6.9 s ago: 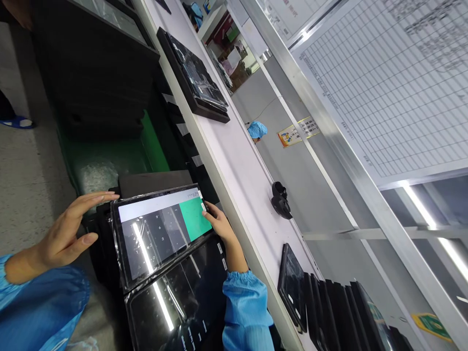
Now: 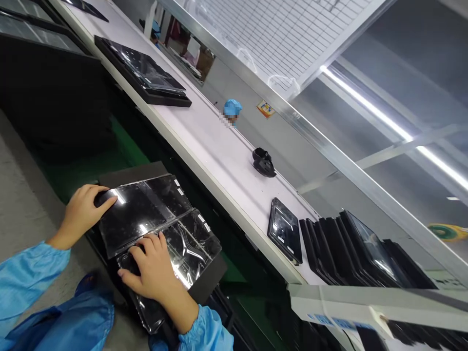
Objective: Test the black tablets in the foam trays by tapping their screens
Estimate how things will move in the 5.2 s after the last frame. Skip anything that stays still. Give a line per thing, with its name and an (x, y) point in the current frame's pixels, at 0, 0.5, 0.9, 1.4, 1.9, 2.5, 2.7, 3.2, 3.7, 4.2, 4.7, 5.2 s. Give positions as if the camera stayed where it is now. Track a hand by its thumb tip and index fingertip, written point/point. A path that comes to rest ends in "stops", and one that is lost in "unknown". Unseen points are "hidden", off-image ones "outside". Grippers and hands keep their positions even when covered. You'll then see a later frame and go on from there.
left hand: (114, 196)/(108, 190) (114, 196)/(104, 190) (112, 191)/(104, 189) (113, 189)/(109, 188) (113, 190)/(109, 188) (110, 190)/(108, 188) (110, 190)/(108, 187) (110, 190)/(109, 186) (96, 187)/(99, 182) (118, 210)/(126, 209) (106, 189)/(107, 181) (113, 207)/(92, 184)
right hand: (116, 276)/(128, 252) (114, 273)/(127, 253) (115, 271)/(128, 248) (121, 266)/(130, 247) (121, 266)/(129, 248) (122, 265)/(129, 247) (123, 265)/(129, 247) (121, 265)/(128, 249) (160, 255)/(161, 237) (206, 274)/(205, 263) (130, 284)/(139, 249) (160, 304)/(151, 290)

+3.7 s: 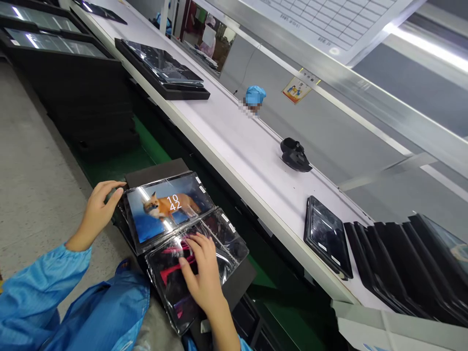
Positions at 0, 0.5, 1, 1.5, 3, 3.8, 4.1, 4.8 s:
left hand: (122, 189)/(125, 184) (142, 211)/(150, 210) (131, 191)/(132, 182) (138, 208)/(119, 186) (132, 205)/(109, 186) (123, 203)/(105, 182) unknown
right hand: (183, 260)/(184, 241) (233, 284)/(232, 272) (156, 289)/(163, 252) (185, 312)/(176, 297) (241, 244)/(241, 233) (234, 245)/(233, 232) (233, 241)/(233, 232) (239, 238)/(236, 230)

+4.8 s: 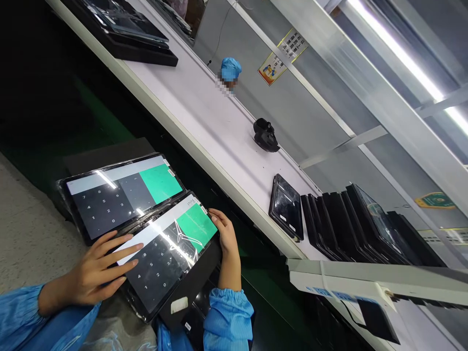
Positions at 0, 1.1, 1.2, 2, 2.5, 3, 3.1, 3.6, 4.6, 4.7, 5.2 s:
left hand: (117, 269)/(138, 262) (98, 234)/(97, 215) (98, 226)/(97, 207) (81, 210)/(59, 189) (94, 186)/(69, 171) (89, 186)/(70, 170) (77, 186)/(65, 170) (70, 188)/(65, 171) (80, 182)/(66, 165) (89, 187)/(68, 167) unknown
right hand: (212, 216)/(209, 210) (212, 211)/(211, 208) (219, 202)/(218, 202) (172, 180)/(172, 173) (173, 178)/(173, 172) (174, 175)/(173, 172) (173, 179)/(173, 172) (174, 181)/(174, 173) (177, 177)/(177, 172) (180, 183)/(183, 171) (168, 280)/(169, 262)

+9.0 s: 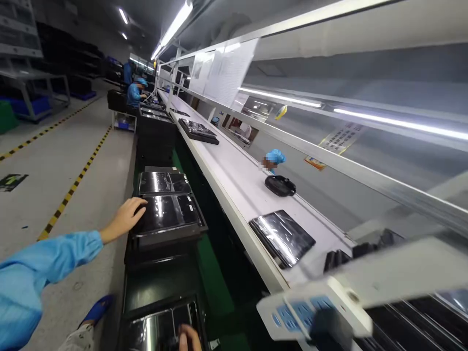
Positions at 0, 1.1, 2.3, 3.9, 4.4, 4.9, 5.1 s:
black foam tray with two tablets: (161, 330) hidden hidden (174, 306) stops
left hand: (145, 209)/(145, 207) (144, 201)/(148, 203) (155, 186)/(161, 188) (144, 184)/(142, 181) (141, 183)/(137, 179) (146, 187)/(138, 178) (144, 184)/(139, 178)
right hand: (179, 302)/(176, 298) (149, 172)/(150, 171) (175, 229)/(180, 225) (144, 230)/(143, 223) (148, 227)/(155, 219) (161, 220)/(171, 214) (177, 215)/(188, 212)

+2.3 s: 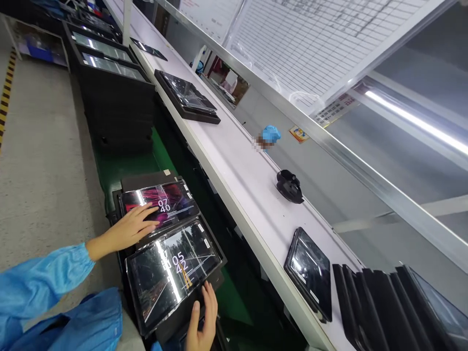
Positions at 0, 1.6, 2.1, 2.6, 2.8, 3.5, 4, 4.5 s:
left hand: (151, 225)/(158, 220) (131, 225)/(125, 212) (126, 224)/(114, 210) (135, 225)/(116, 208) (131, 223)/(117, 208) (103, 192)/(100, 185) (141, 195)/(144, 189) (179, 211)/(184, 204)
right hand: (199, 302)/(202, 286) (157, 322)/(151, 309) (162, 316)/(168, 298) (178, 298)/(189, 282) (198, 279)/(210, 268) (209, 247)/(208, 243) stops

